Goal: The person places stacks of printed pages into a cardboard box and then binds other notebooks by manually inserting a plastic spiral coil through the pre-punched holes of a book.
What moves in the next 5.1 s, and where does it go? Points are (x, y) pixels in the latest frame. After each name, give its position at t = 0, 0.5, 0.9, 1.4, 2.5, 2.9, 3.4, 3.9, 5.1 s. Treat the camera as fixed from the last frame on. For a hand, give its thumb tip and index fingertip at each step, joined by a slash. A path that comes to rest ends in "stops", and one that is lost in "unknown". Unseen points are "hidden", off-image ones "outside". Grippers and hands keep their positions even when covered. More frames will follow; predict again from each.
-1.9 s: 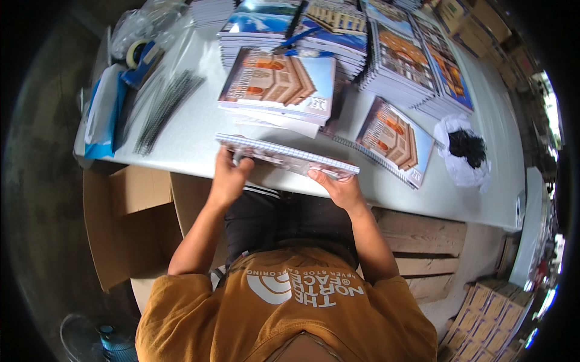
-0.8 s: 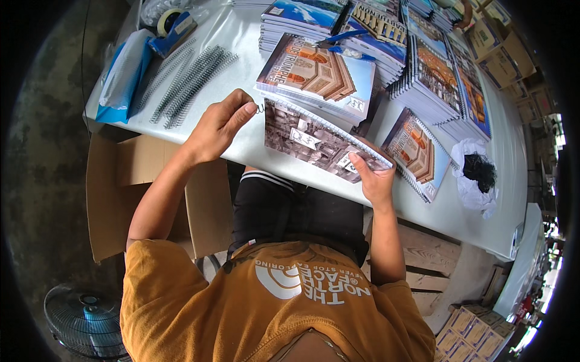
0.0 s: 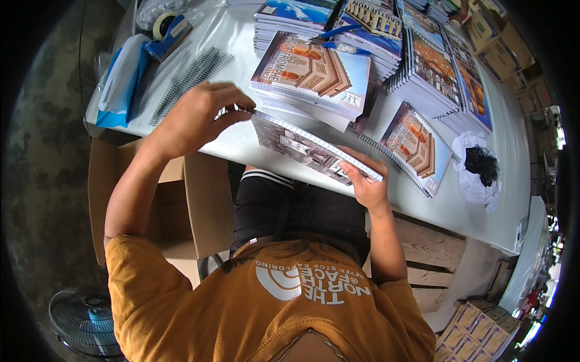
Arc de Triomphe notebook: (310, 145) (310, 153) (305, 152) (300, 155) (305, 165) (306, 167) (304, 174) (310, 162) (325, 152)
black spiral coil: (231, 110) (247, 109) (248, 108) (243, 111) (237, 116) (251, 119) (265, 145) (298, 118) (270, 109)
left hand: (245, 120)/(255, 96) (246, 122)/(255, 95) (251, 113)/(258, 89) (270, 134)/(253, 75) (270, 175)/(208, 107) (278, 193)/(248, 127) (302, 211)/(294, 151) (335, 119)/(305, 98) (337, 114)/(321, 102)
right hand: (342, 163)/(338, 147) (344, 170)/(339, 154) (337, 170)/(332, 153) (331, 173)/(327, 156) (327, 177)/(325, 162) (319, 179)/(320, 162) (317, 179)/(315, 161) (322, 164)/(321, 144) (330, 152)/(325, 137)

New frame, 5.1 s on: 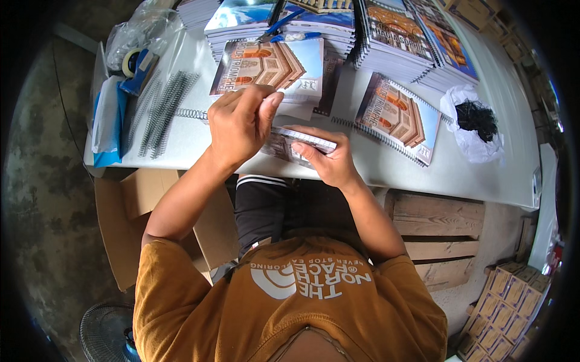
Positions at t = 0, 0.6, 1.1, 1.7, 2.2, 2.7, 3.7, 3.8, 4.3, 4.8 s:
Arc de Triomphe notebook: (288, 145) (274, 163) (278, 158) (278, 159) (326, 198) (333, 183) (404, 117) stops
black spiral coil: (222, 119) (242, 144) (244, 138) (244, 137) (360, 140) (345, 157) (374, 132) stops
Arc de Triomphe notebook: (269, 67) (269, 67) (269, 67) (269, 67) (269, 67) (269, 67) (272, 64) (270, 68) (278, 66) (281, 69)
left hand: (288, 105)/(270, 97) (288, 192)/(245, 120) (288, 206)/(251, 146) (305, 206)/(276, 163) (289, 198)/(295, 157) (325, 147)/(330, 137) (285, 89)/(292, 55) (279, 96)/(282, 69) (273, 93)/(275, 69) (273, 79)/(271, 64)
right hand: (296, 144)/(288, 130) (283, 169)/(271, 146) (281, 170)/(271, 143) (274, 172)/(270, 142) (297, 212)/(308, 140) (328, 159)/(342, 151) (417, 154)/(434, 154) (417, 151)/(434, 149) (389, 139)/(401, 131) (378, 136)/(387, 127)

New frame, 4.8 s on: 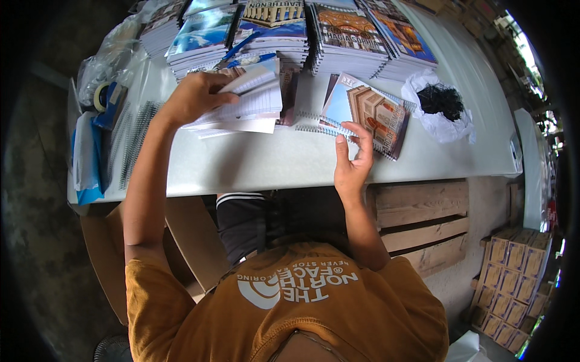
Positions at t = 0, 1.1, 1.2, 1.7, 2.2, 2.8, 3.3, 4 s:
Arc de Triomphe notebook: (241, 87) (242, 80) (238, 77) (225, 77) (166, 68) (256, 156) (244, 162) (246, 146)
left hand: (233, 99)/(230, 85) (232, 94)/(227, 86) (230, 91)/(226, 87) (232, 90)/(230, 82) (121, 87)/(122, 74) (223, 171)/(215, 154) (148, 125)/(142, 130) (181, 142)/(182, 149)
right hand: (341, 136)/(348, 126) (274, 108)/(282, 93) (268, 105)/(280, 88) (284, 51)/(270, 50) (277, 91)/(271, 73) (283, 163)/(281, 148) (281, 168)/(272, 145) (286, 149)/(280, 133)

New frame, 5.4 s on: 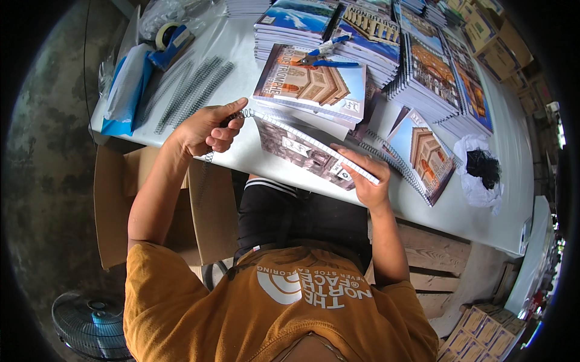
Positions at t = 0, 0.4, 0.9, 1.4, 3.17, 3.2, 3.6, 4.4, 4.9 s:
Arc de Triomphe notebook: (310, 149) (311, 155) (307, 162) (309, 159) (302, 172) (294, 172) (296, 172) (301, 184) (302, 175)
black spiral coil: (217, 131) (224, 121) (181, 160) (236, 133) (232, 125) (226, 129) (254, 136) (266, 153) (279, 147)
left hand: (241, 97)/(230, 124) (250, 125)/(257, 106) (243, 126)/(247, 139) (243, 140)/(249, 129) (275, 191)/(254, 141) (267, 183)/(245, 134) (282, 188)/(240, 122) (298, 200)/(265, 137) (310, 200)/(253, 131)
right hand: (342, 167)/(340, 151) (344, 167)/(341, 154) (342, 175)/(336, 159) (343, 173)/(336, 159) (332, 182)/(331, 166) (329, 185)/(329, 169) (320, 186)/(322, 170) stops

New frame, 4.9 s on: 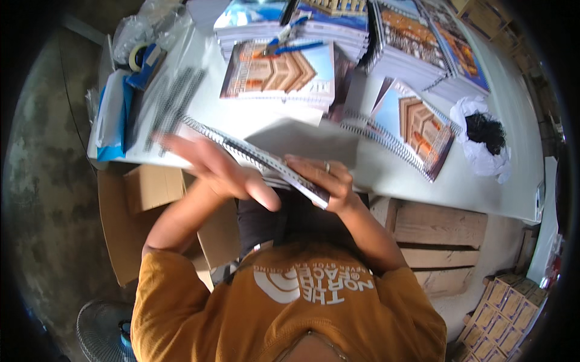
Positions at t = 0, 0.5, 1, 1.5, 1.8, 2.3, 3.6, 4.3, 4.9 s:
Arc de Triomphe notebook: (276, 169) (296, 163) (281, 177) (287, 167) (281, 164) (283, 155) (349, 183) (351, 194) (329, 197)
black spiral coil: (234, 148) (242, 128) (258, 157) (245, 141) (247, 143) (260, 137) (378, 170) (372, 189) (375, 188)
left hand: (284, 195)/(197, 140) (308, 158)/(274, 127) (287, 210)/(255, 138) (308, 228)/(296, 172) (309, 207)/(304, 188) (314, 222)/(300, 170) (345, 151)/(351, 145) (344, 191)/(352, 183) (333, 232)/(341, 228)
right hand: (298, 178)/(294, 159) (303, 166)/(293, 149) (291, 177)/(281, 156) (292, 172)/(284, 151) (288, 175)/(281, 147) (293, 172)/(290, 147) (359, 161)/(365, 150) (357, 192)/(363, 173) (352, 223)/(349, 210)

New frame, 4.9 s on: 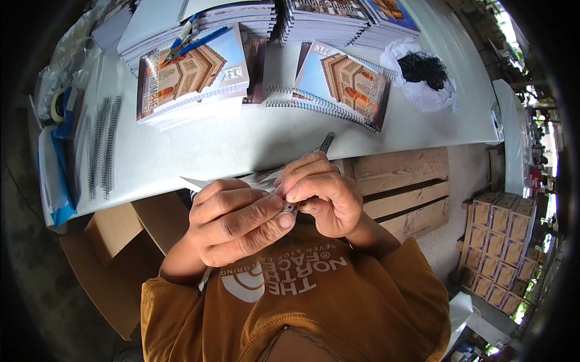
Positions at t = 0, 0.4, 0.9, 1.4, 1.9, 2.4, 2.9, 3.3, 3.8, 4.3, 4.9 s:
Arc de Triomphe notebook: (267, 188) (262, 193) (266, 196) (286, 195) (270, 162) (232, 157) (229, 149) (225, 163) (235, 159) (241, 170) (237, 167)
black spiral coil: (313, 163) (312, 171) (296, 212) (314, 190) (293, 132) (182, 141) (208, 127) (204, 139) (215, 144) (213, 151) (203, 145)
left hand: (285, 221)/(290, 217) (283, 233)/(287, 234) (285, 235)/(280, 243) (278, 201)/(259, 195) (254, 217)/(214, 235) (234, 130)/(229, 105) (216, 108)/(227, 119) (217, 108)/(233, 111) (227, 123)/(229, 118) (230, 144)/(228, 123) (233, 141)/(226, 114)
right hand: (299, 208)/(292, 194) (293, 212)/(290, 197) (289, 216)/(293, 197) (293, 200)/(292, 179) (293, 266)/(313, 163) (257, 132)/(256, 101) (253, 123)/(257, 114) (258, 122)/(253, 113) (265, 130)/(250, 109) (256, 145)/(249, 128) (256, 140)/(251, 122)

